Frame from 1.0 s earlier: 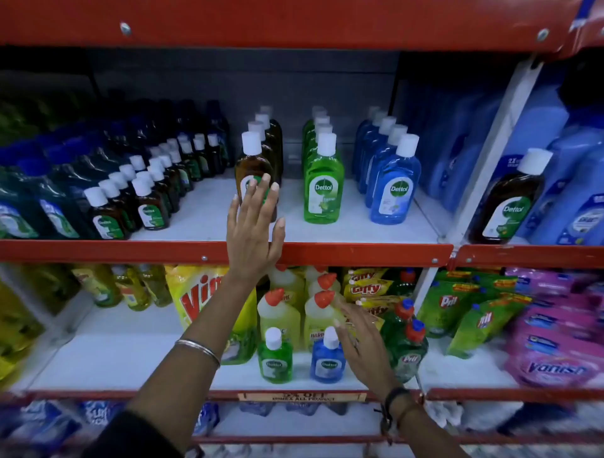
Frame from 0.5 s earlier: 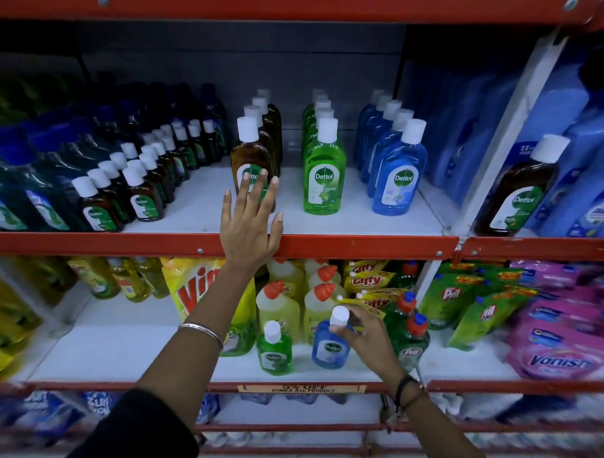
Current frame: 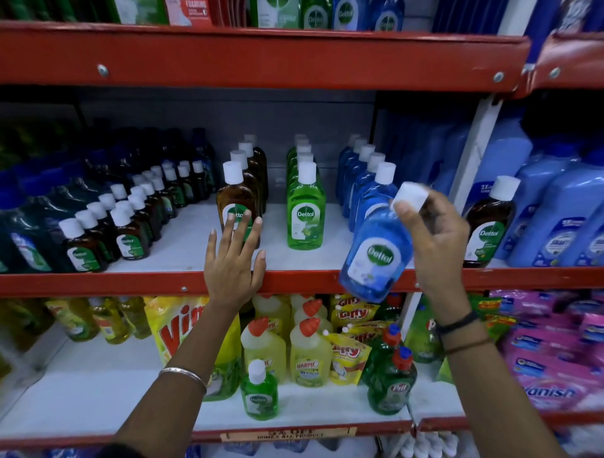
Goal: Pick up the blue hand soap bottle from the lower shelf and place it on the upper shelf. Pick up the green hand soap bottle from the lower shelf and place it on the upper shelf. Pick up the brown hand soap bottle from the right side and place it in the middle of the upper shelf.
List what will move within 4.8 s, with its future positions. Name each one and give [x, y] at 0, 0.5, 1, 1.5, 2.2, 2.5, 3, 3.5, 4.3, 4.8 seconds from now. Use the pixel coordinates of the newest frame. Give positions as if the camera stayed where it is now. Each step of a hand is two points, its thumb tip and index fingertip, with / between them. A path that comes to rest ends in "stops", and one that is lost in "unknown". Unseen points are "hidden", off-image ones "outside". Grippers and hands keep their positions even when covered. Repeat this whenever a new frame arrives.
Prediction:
blue Dettol bottle: [379, 249] [385, 226] stops
green Dettol bottle: [260, 394] [260, 394] [260, 394] [256, 392] [284, 335] [314, 234] [306, 226] stops
brown Dettol bottle: [488, 227] [488, 227] [488, 227] [488, 227] [488, 227] [488, 227] [488, 227] [488, 227] [488, 226] [429, 235]
left hand: [261, 247]/[256, 217] [260, 248]/[255, 217] [255, 252]/[251, 220] [242, 252]/[237, 223] [241, 254]/[238, 223] [242, 254]/[238, 223] [240, 256]/[239, 225] [240, 254]/[237, 224] [239, 254]/[234, 227] [231, 256]/[226, 225]
right hand: [400, 203]/[404, 189] [390, 185]/[395, 177] [392, 212]/[408, 195] [248, 381]/[260, 354] [279, 315]/[289, 288] [321, 195]/[332, 177] [303, 195]/[312, 179] [399, 185]/[407, 170] [487, 186]/[509, 178] [434, 169]/[475, 169]

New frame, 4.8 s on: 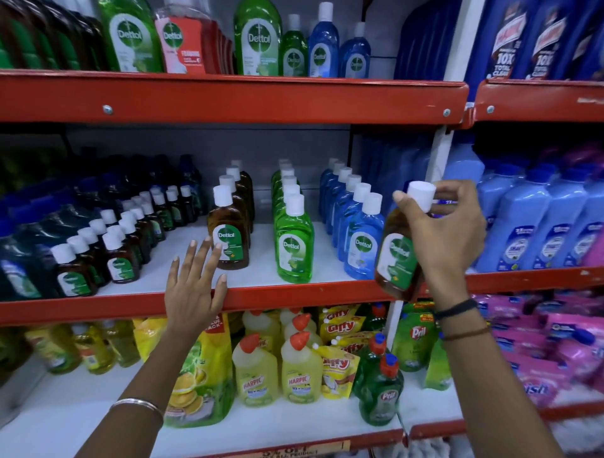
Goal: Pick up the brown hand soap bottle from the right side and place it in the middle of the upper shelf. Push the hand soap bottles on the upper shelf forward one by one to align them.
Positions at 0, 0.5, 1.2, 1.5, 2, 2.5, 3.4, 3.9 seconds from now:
brown Dettol bottle: [401, 246] [231, 230] [225, 248] [229, 247] [223, 248] stops
left hand: [222, 274]/[217, 245] [194, 275]/[191, 244] [196, 261]/[191, 236] [195, 250]/[210, 232] [190, 253]/[197, 235] [267, 232]/[274, 219] [352, 224]/[346, 224] [355, 232]/[350, 224]
right hand: [400, 188]/[433, 188] [215, 182]/[240, 179] [226, 223]/[248, 211] [240, 239]/[235, 236] [250, 236]/[246, 231] [321, 237]/[311, 229] [387, 245]/[388, 230] [410, 230]/[385, 223]

